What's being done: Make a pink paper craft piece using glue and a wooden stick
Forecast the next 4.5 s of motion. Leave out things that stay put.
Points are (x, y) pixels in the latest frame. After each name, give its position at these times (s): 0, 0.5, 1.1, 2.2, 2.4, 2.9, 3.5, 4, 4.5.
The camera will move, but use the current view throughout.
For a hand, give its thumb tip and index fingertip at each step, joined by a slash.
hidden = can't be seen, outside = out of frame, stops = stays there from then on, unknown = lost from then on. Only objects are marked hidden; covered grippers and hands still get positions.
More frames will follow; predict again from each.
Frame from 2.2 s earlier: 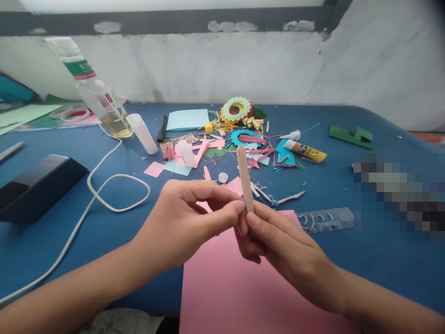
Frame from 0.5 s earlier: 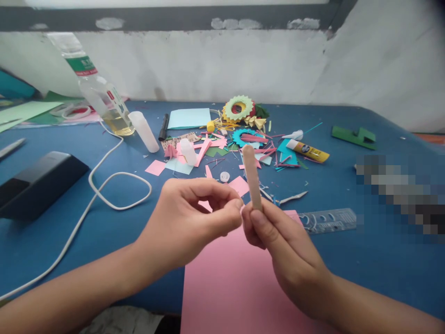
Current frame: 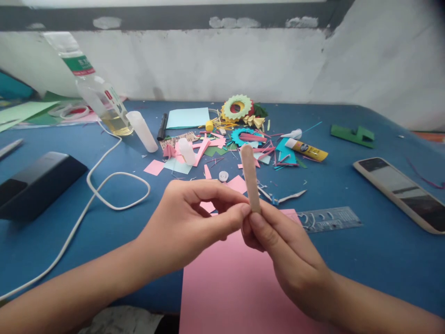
wooden craft stick: (252, 184) (242, 189) (245, 186) (248, 183) (246, 185) (238, 190) (241, 189) (251, 186) (246, 188)
left hand: (245, 212)/(254, 214) (239, 207)/(246, 214) (236, 202)/(243, 212) (242, 205)/(250, 206) (240, 207)/(250, 211) (234, 213)/(231, 220) (234, 207)/(228, 219) (245, 207)/(247, 212) (243, 209)/(254, 215)
right hand: (249, 212)/(244, 240) (241, 217)/(247, 234) (244, 213)/(244, 239) (244, 208)/(247, 241) (243, 212)/(240, 237) (236, 220)/(237, 238) (240, 219)/(243, 245) (248, 216)/(250, 249) (244, 218)/(236, 238)

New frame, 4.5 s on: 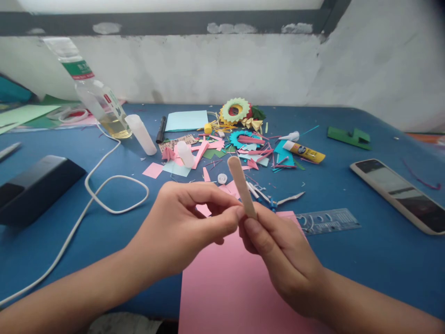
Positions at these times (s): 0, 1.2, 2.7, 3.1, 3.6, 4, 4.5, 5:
wooden craft stick: (244, 191) (244, 191) (237, 188) (236, 187) (237, 187) (242, 188) (264, 184) (263, 197)
left hand: (241, 212)/(252, 219) (240, 209)/(245, 218) (234, 208)/(240, 215) (233, 206)/(234, 216) (238, 209)/(236, 217) (229, 208)/(231, 219) (233, 199)/(247, 205) (250, 214)/(260, 216)
right hand: (242, 221)/(234, 241) (240, 223)/(244, 241) (239, 215)/(234, 219) (237, 215)/(237, 239) (242, 208)/(253, 246) (248, 204)/(261, 239) (265, 215)/(291, 245) (268, 199)/(284, 259)

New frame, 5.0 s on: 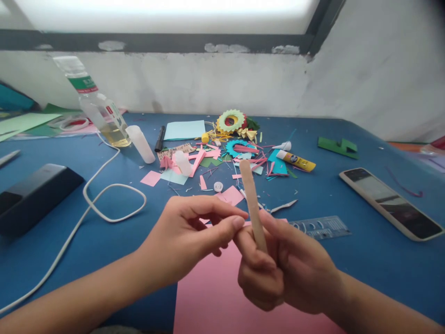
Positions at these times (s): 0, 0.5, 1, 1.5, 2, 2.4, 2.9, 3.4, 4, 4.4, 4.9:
wooden craft stick: (253, 207) (247, 211) (243, 213) (242, 213) (235, 213) (231, 207) (232, 206) (231, 203) (232, 204) (233, 203) (232, 207)
left hand: (242, 223)/(251, 225) (235, 222)/(246, 227) (231, 223)/(241, 235) (241, 224)/(243, 229) (231, 215)/(236, 238) (230, 219)/(236, 237) (223, 217)/(236, 244) (229, 215)/(227, 233) (230, 214)/(227, 228) (230, 213)/(228, 230) (233, 219)/(227, 235)
right hand: (257, 209)/(272, 265) (250, 224)/(257, 275) (245, 227)/(250, 277) (248, 222)/(254, 279) (240, 223)/(247, 277) (234, 221)/(242, 273) (234, 221)/(242, 270) (233, 223)/(240, 263) (236, 223)/(246, 267) (237, 220)/(249, 269) (236, 227)/(243, 272)

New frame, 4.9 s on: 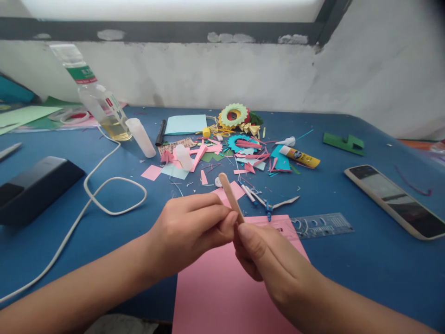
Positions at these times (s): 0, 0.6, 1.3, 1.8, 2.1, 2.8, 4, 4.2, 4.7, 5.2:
wooden craft stick: (233, 201) (236, 196) (236, 196) (238, 196) (237, 195) (236, 196) (229, 204) (230, 204) (223, 204) (196, 231)
left hand: (234, 214)/(227, 229) (232, 209)/(235, 220) (231, 210)/(233, 218) (228, 206)/(229, 220) (230, 205)/(233, 212) (233, 206)/(241, 206) (212, 167)/(224, 197) (211, 165)/(223, 198) (152, 135)/(219, 164) (130, 139)/(219, 162)
right hand: (237, 221)/(243, 266) (239, 215)/(248, 259) (229, 221)/(229, 250) (238, 221)/(238, 257) (237, 217)/(239, 254) (229, 221)/(235, 245) (229, 227)/(236, 252) (229, 227)/(235, 251) (231, 227)/(224, 241) (211, 238)/(217, 260)

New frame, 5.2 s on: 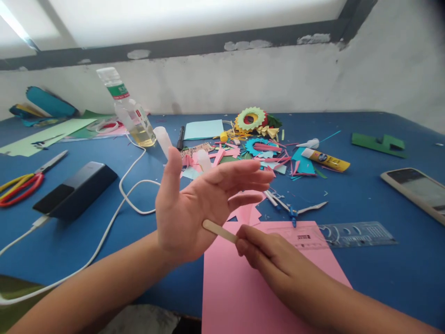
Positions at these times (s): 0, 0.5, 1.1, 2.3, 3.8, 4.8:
wooden craft stick: (222, 232) (224, 230) (223, 228) (219, 219) (258, 199) (223, 226)
left hand: (171, 145)/(257, 165) (166, 139)/(256, 159) (178, 141)/(261, 164) (169, 142)/(265, 161) (169, 145)/(226, 138) (159, 145)/(231, 134)
right hand: (237, 239)/(244, 261) (238, 240)/(249, 266) (233, 237)/(245, 261) (233, 223)/(232, 238) (260, 208)/(256, 225) (234, 232)/(252, 259)

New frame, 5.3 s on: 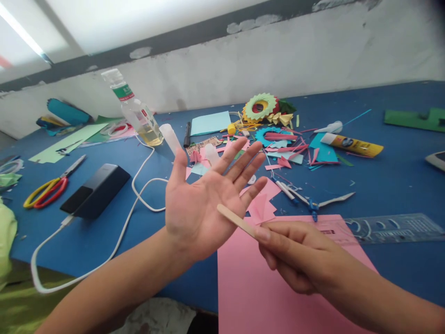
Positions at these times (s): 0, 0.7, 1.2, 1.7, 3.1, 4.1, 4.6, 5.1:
wooden craft stick: (238, 221) (229, 230) (229, 217) (236, 230) (228, 221) (232, 223) (231, 224) (233, 226)
left hand: (185, 145)/(244, 137) (195, 155)/(232, 187) (185, 153)/(217, 196) (210, 164)/(204, 203) (178, 140)/(244, 129) (145, 123)/(205, 98) (168, 133)/(245, 125) (167, 128)/(267, 146)
right hand: (247, 227)/(269, 266) (238, 234)/(258, 269) (238, 225)/(258, 261) (234, 230)/(255, 268) (242, 230)/(253, 259) (247, 234)/(265, 265) (246, 235)/(263, 264) (249, 237)/(268, 270)

